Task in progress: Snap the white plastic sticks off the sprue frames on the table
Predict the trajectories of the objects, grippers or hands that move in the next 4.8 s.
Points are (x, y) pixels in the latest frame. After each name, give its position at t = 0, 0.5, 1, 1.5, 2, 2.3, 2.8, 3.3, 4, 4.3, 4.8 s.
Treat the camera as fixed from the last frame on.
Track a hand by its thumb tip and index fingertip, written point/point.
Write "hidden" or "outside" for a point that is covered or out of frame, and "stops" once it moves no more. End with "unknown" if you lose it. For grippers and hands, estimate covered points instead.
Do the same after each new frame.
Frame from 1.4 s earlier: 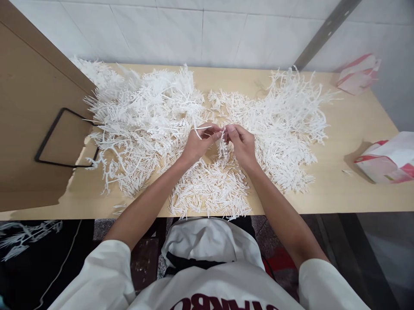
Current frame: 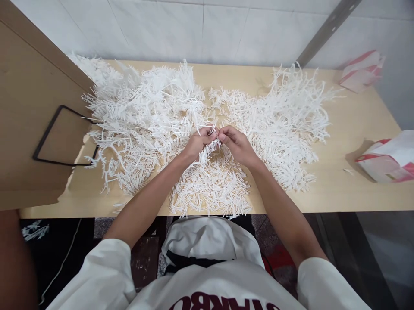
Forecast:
white branched plastic sprue frame: (208, 135) (207, 130) (208, 130) (205, 128) (207, 131) (207, 130) (203, 127) (206, 129) stops
left hand: (220, 134)/(217, 134) (217, 123)/(213, 127) (221, 133)/(218, 136) (218, 125)/(214, 128) (214, 120)/(216, 125) (215, 122)/(216, 121) (218, 125)/(209, 127) (226, 134)/(217, 130) (218, 137)/(213, 137) (219, 132)/(210, 132) (220, 134)/(212, 136)
right hand: (220, 136)/(219, 138) (223, 130)/(220, 128) (217, 139)/(219, 137) (226, 128)/(224, 125) (227, 128)/(225, 121) (222, 132)/(221, 126) (226, 129)/(224, 126) (223, 132)/(223, 130) (222, 136)/(222, 136) (228, 129)/(223, 128) (220, 133)/(220, 137)

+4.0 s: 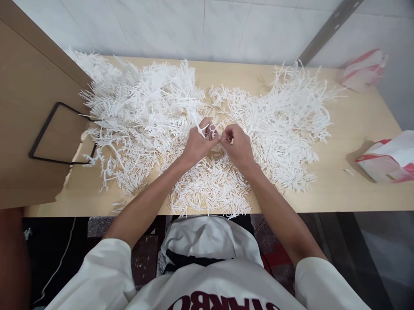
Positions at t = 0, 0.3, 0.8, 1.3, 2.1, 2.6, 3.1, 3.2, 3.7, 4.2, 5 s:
left hand: (219, 136)/(213, 135) (220, 130)/(211, 131) (221, 133)/(213, 134) (219, 129)/(208, 128) (226, 133)/(217, 126) (225, 133)/(217, 127) (219, 131)/(215, 132) (219, 133)/(215, 134) (220, 132)/(213, 134) (219, 130)/(214, 130) (219, 125)/(212, 126)
right hand: (223, 134)/(223, 135) (228, 127)/(224, 126) (221, 131)/(221, 136) (223, 130)/(225, 139) (224, 129)/(225, 129) (224, 129)/(222, 127) (220, 133)/(218, 131) (220, 135)/(220, 133) (223, 131)/(222, 132) (219, 134)/(217, 133) (222, 130)/(218, 128)

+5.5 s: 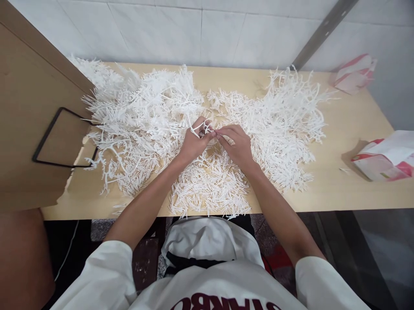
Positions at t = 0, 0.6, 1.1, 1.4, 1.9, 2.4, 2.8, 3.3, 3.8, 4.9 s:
left hand: (219, 133)/(211, 131) (212, 124)/(204, 124) (214, 130)/(208, 128) (218, 133)/(211, 130) (214, 126)/(204, 124) (212, 123)/(205, 121) (216, 127)/(208, 122) (223, 136)/(220, 137) (219, 132)/(217, 135) (219, 130)/(216, 131)
right hand: (218, 136)/(214, 133) (230, 125)/(227, 119) (222, 130)/(220, 130) (218, 134)/(218, 137) (227, 126)/(222, 122) (232, 124)/(226, 123) (222, 132)/(219, 131) (222, 132)/(221, 130) (237, 123)/(230, 127) (223, 130)/(218, 125)

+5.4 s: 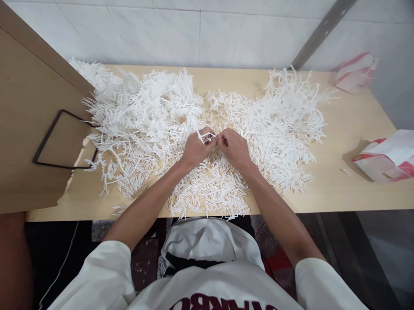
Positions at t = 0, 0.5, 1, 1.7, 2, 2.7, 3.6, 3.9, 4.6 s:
white branched plastic sprue frame: (206, 136) (203, 135) (206, 136) (209, 140) (201, 133) (198, 129) (203, 133) (204, 134) (199, 131)
left hand: (214, 138)/(215, 139) (214, 133)/(213, 132) (211, 138)/(215, 137) (216, 140)/(217, 142) (212, 133)/(211, 134) (215, 130)/(211, 126) (219, 135)/(217, 136) (217, 135)/(213, 140) (215, 129)/(211, 135)
right hand: (219, 135)/(221, 142) (221, 131)/(219, 136) (216, 137)/(214, 137) (222, 141)/(224, 146) (225, 138)/(224, 143) (225, 129)/(222, 125) (217, 135)/(218, 137) (216, 136)/(218, 141) (220, 132)/(215, 130)

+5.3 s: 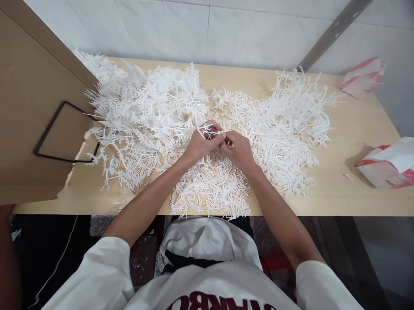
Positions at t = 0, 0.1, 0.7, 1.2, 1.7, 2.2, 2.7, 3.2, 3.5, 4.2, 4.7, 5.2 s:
white branched plastic sprue frame: (207, 131) (208, 132) (200, 135) (215, 132) (216, 137) (217, 129) (207, 122) hidden hidden hidden hidden hidden
bushy white plastic sprue with sticks: hidden hidden hidden hidden hidden hidden hidden (209, 117) (215, 121) (238, 116) (224, 116) (228, 124)
left hand: (225, 134)/(221, 134) (226, 134)/(222, 134) (214, 120)/(213, 130) (228, 139)/(227, 136) (218, 120)/(223, 127) (224, 132)/(222, 126) (204, 107)/(208, 110) (228, 136)/(226, 137) (226, 145)/(224, 149) (182, 100)/(181, 109) (205, 114)/(201, 128) (213, 115)/(219, 119)
right hand: (221, 139)/(222, 144) (221, 140)/(224, 146) (221, 139)/(216, 143) (225, 131)/(226, 124) (247, 122)/(248, 112) (223, 135)/(224, 120) (225, 153)/(218, 149) (230, 129)/(230, 118) (222, 132)/(221, 134) (259, 119)/(251, 129) (249, 118)/(241, 122) (247, 120)/(242, 120)

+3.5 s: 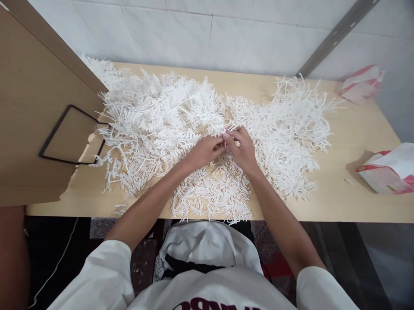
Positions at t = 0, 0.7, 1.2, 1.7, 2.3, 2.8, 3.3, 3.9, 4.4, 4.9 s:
bushy white plastic sprue with sticks: (217, 125) (239, 121) (226, 121) (229, 128) (208, 128) (221, 137) (220, 136) (221, 140) (209, 133) (217, 139)
left hand: (227, 148)/(225, 152) (185, 105)/(183, 112) (207, 119)/(203, 132) (215, 119)/(220, 123) (222, 130)/(209, 130) (230, 140)/(224, 137) (220, 138)/(223, 134) (216, 141)/(223, 137) (211, 135)/(211, 131) (213, 143)/(221, 140)
right hand: (223, 136)/(222, 138) (260, 124)/(252, 134) (250, 123)/(242, 126) (248, 124)/(243, 124) (242, 127)/(242, 122) (231, 135)/(227, 130) (228, 137)/(226, 132) (228, 135)/(225, 135) (230, 136)/(226, 138) (221, 140)/(219, 137)

